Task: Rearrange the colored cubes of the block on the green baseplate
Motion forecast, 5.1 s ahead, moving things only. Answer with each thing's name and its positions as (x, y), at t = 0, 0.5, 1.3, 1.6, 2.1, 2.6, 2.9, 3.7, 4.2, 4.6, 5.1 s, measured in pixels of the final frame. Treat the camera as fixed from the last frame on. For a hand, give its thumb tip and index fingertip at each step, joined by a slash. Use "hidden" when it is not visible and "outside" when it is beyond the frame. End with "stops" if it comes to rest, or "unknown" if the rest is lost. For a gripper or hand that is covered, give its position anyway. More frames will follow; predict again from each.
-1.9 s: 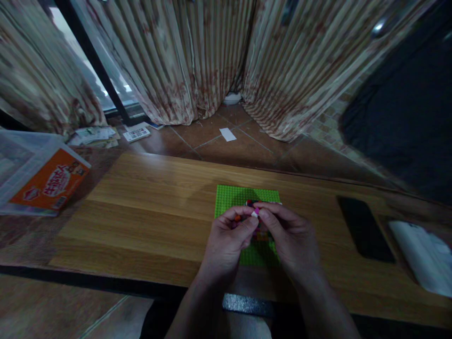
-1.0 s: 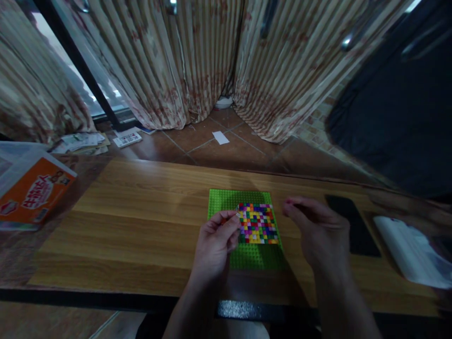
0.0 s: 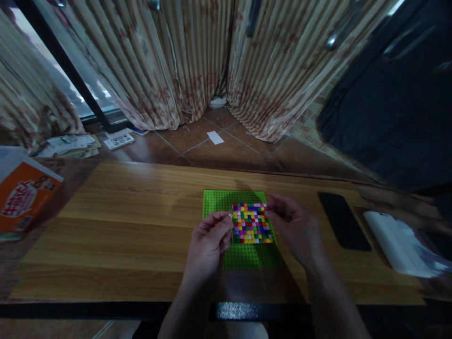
white cube: (230, 216) (231, 216) (233, 217) (236, 217) (242, 217) (239, 213) (236, 214) (235, 211) (235, 211) hidden hidden
left hand: (236, 218)/(230, 218) (236, 218)/(230, 218) (239, 218)/(234, 220) (240, 216)/(237, 221) (239, 216)/(237, 227) (229, 215)/(230, 214) (234, 217)/(234, 215) (236, 222)/(241, 213) (237, 222)/(239, 215) (208, 211)/(221, 209) (204, 209)/(225, 206)
right hand: (265, 210)/(268, 197) (265, 201)/(262, 200) (271, 199)/(263, 199) (248, 224)/(240, 216) (243, 224)/(238, 219) (244, 215)/(239, 213) (241, 214)/(237, 213) (238, 211)/(243, 213) (237, 211)/(242, 215) (249, 210)/(247, 210) (223, 227)/(217, 223)

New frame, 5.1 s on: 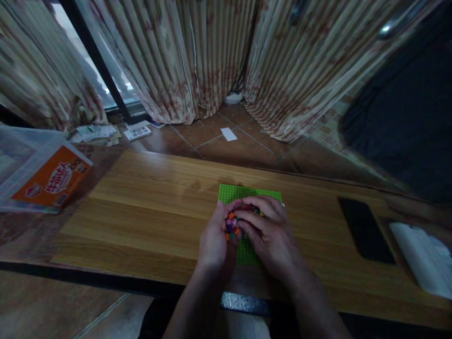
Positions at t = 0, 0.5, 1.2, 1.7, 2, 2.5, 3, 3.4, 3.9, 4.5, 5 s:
dark green cube: (237, 219) (258, 204) (256, 206) (255, 207) hidden hidden hidden hidden hidden hidden hidden
orange cube: hidden hidden hidden hidden (236, 221) (236, 221) (244, 218) (276, 201) (262, 209) stops
left hand: (221, 201)/(243, 201) (225, 204)/(237, 203) (245, 209)/(248, 210) (249, 209)/(251, 213) (235, 199)/(247, 207) (226, 199)/(245, 209) unknown
right hand: (240, 220)/(233, 216) (264, 207)/(258, 205) (257, 208)/(257, 205) (255, 207)/(257, 202) (261, 206)/(261, 201) (242, 223)/(233, 219) (246, 218)/(241, 220) (280, 205)/(274, 202) (265, 209)/(262, 210) (259, 207)/(262, 206) (262, 208)/(264, 206)

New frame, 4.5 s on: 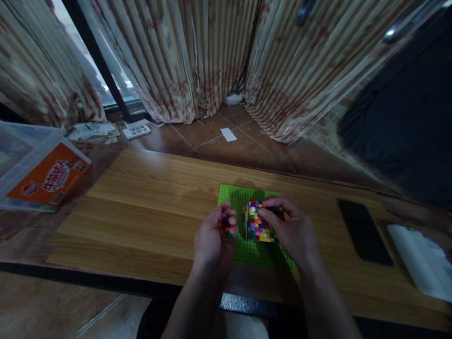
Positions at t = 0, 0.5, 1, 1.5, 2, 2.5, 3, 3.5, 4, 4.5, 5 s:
green cube: (229, 234) (232, 233) (235, 230) (250, 221) (288, 204) (271, 210) (265, 208) (264, 208) hidden hidden hidden
pink cube: hidden (222, 222) (227, 220) (231, 218) hidden hidden hidden hidden hidden (242, 218) (247, 219)
left hand: (222, 209)/(227, 206) (219, 206)/(228, 204) (216, 201)/(232, 201) (219, 201)/(235, 198) (232, 212)/(232, 204) (233, 212)/(234, 204) (232, 211)/(232, 204) (235, 211)/(233, 204) (241, 201)/(242, 212) (246, 204)/(249, 219) (251, 207)/(250, 214)
right hand: (260, 208)/(262, 207) (262, 209)/(265, 207) (239, 234)/(233, 229) (252, 224)/(247, 224) (290, 207)/(286, 201) (273, 211)/(270, 210) (265, 210)/(266, 209) (264, 211)/(264, 206) (270, 208)/(270, 201) (261, 217)/(254, 212) (246, 227)/(242, 222)

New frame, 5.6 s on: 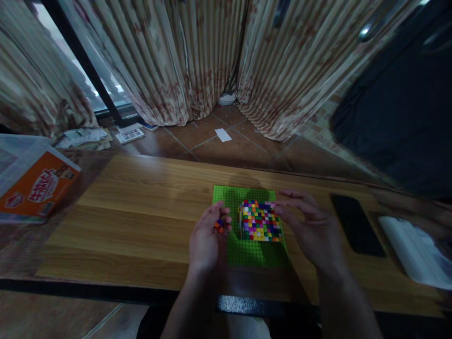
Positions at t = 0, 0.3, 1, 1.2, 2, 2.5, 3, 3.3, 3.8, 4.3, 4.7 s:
pink cube: (273, 205) (261, 210) (260, 207) (258, 208) hidden hidden hidden hidden hidden hidden hidden
purple cube: (222, 223) hidden hidden hidden hidden (247, 221) (251, 216) (254, 222) (272, 210) (263, 208) (263, 209)
left hand: (218, 208)/(223, 204) (218, 215)/(219, 205) (226, 209)/(226, 204) (231, 207)/(228, 207) (246, 212)/(241, 212) (248, 213)/(246, 213) (249, 212)/(252, 228) (257, 221)/(253, 234) (237, 209)/(237, 218) stops
right hand: (273, 208)/(271, 206) (261, 210)/(261, 210) (258, 209)/(260, 200) (257, 210)/(259, 200) (265, 211)/(259, 202) (248, 225)/(245, 215) (254, 217)/(247, 217) (257, 223)/(249, 223) (276, 211)/(273, 210) (264, 208)/(265, 206) (263, 209)/(262, 204)

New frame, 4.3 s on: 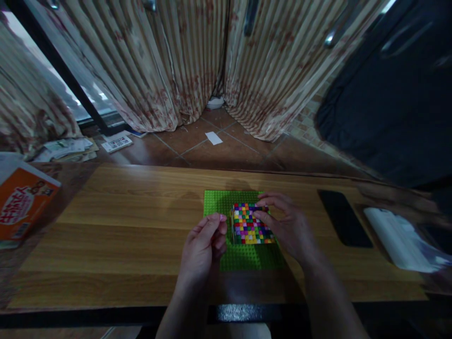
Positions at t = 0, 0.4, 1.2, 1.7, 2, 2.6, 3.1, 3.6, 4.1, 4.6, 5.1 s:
orange cube: hidden hidden (223, 234) (224, 234) (274, 206) (257, 211) (259, 212) (258, 207) (258, 208) hidden hidden
pink cube: (223, 218) (224, 218) (210, 214) (214, 215) (212, 217) (218, 218) (217, 218) (217, 217) (218, 218) (228, 219) (239, 222)
orange cube: hidden hidden (217, 227) (218, 229) (210, 234) (213, 234) (213, 235) (213, 235) (213, 235) hidden hidden
left hand: (224, 215)/(225, 222) (224, 215)/(226, 222) (210, 209)/(217, 216) (213, 209)/(220, 215) (212, 214)/(214, 219) (216, 217)/(219, 220) (215, 216)/(219, 219) (215, 216)/(219, 219) (216, 215)/(219, 220) (229, 212)/(234, 223) (240, 217)/(243, 232)
right hand: (255, 211)/(256, 208) (254, 212)/(253, 207) (232, 234)/(227, 229) (231, 234)/(223, 236) (273, 210)/(272, 209) (260, 214)/(256, 212) (262, 213)/(259, 209) (258, 207)/(257, 203) (254, 209)/(256, 205) (266, 207)/(260, 204) (243, 223)/(237, 220)

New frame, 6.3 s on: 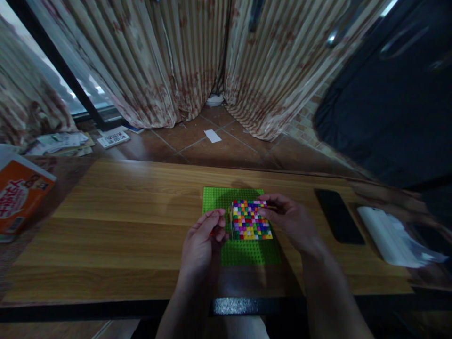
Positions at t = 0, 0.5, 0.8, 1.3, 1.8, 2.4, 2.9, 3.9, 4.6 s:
orange cube: (212, 234) (213, 231) (217, 226) (225, 223) (267, 209) (261, 207) (261, 207) hidden hidden
left hand: (223, 212)/(224, 213) (215, 208)/(222, 210) (200, 202)/(221, 204) (202, 204)/(230, 197) (229, 211)/(227, 208) (241, 218)/(236, 209) (243, 220)/(233, 210) (250, 199)/(243, 203) (234, 196)/(240, 196)
right hand: (258, 211)/(259, 201) (257, 212)/(258, 202) (263, 204)/(264, 199) (226, 226)/(223, 227) (271, 210)/(270, 209) (260, 209)/(262, 200) (259, 209)/(258, 202) (251, 197)/(243, 195) (274, 196)/(255, 193)

